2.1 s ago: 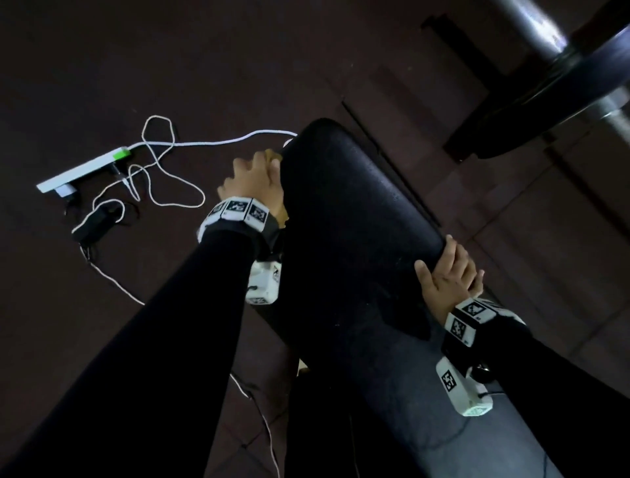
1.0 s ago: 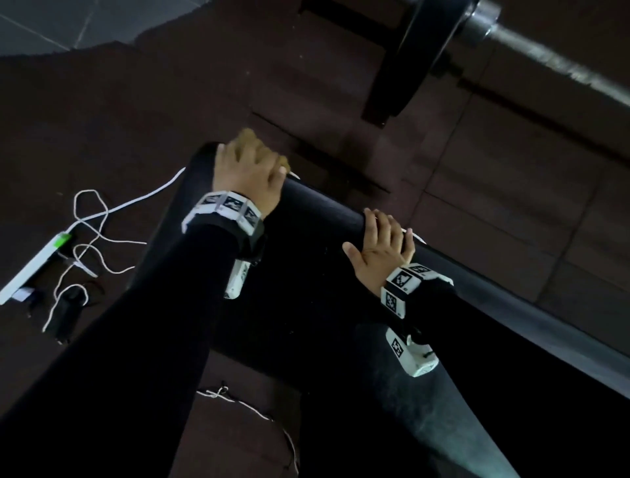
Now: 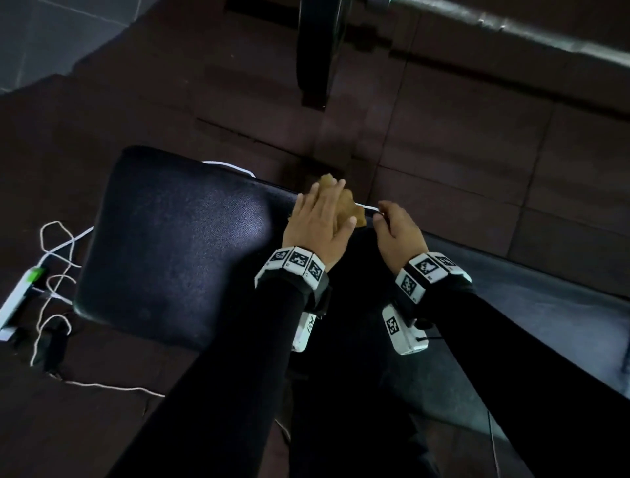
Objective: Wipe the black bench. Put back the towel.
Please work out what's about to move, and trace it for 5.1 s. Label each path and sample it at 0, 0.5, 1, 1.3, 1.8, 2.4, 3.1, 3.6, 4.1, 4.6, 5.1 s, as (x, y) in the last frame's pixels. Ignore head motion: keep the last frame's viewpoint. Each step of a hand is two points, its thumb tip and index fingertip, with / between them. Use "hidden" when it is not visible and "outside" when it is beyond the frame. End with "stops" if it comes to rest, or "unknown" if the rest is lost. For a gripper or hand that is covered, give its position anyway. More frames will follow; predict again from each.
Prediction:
mustard yellow towel: (341, 203) (329, 233) (415, 274) (502, 371) hidden hidden hidden hidden hidden hidden hidden
left hand: (348, 219)/(340, 180) (289, 266)/(277, 233) (304, 273)/(286, 241) (345, 365)/(328, 307) outside unknown
right hand: (377, 215)/(378, 202) (322, 224)/(322, 191) (408, 262)/(392, 228) (468, 364)/(448, 294) unknown

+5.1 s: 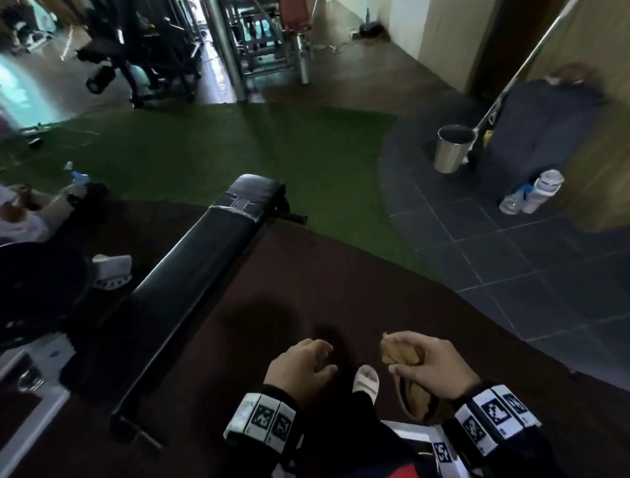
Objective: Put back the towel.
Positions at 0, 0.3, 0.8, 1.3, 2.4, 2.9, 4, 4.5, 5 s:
mustard yellow towel: (408, 376) (433, 259) (471, 175) (484, 117) (540, 64) (556, 45) (588, 35) stops
left hand: (340, 365)/(337, 347) (376, 256)/(374, 248) (426, 169)/(426, 166) (453, 108)/(454, 109) (523, 58)/(525, 60) (555, 37)/(566, 37) (583, 37)/(601, 30) (587, 33)/(589, 36) (585, 34)/(588, 37)
right hand: (390, 374)/(384, 344) (420, 261)/(420, 238) (461, 167)/(461, 158) (479, 113)/(482, 103) (535, 62)/(543, 57) (546, 49)/(557, 49) (593, 35)/(593, 36) (598, 32)/(602, 32) (599, 30)/(599, 30)

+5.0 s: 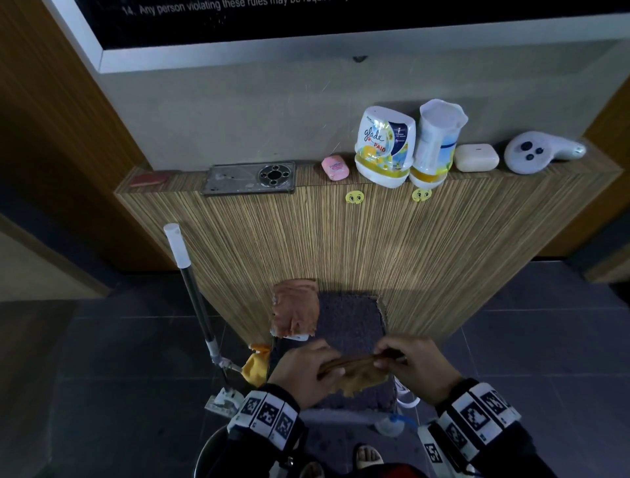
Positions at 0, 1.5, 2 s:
mustard yellow towel: (355, 373) (347, 355) (350, 356)
left hand: (344, 367)/(346, 353) (330, 377)/(335, 372) (327, 351)/(333, 336)
right hand: (375, 360)/(375, 359) (370, 383)/(361, 379) (371, 351)/(364, 338)

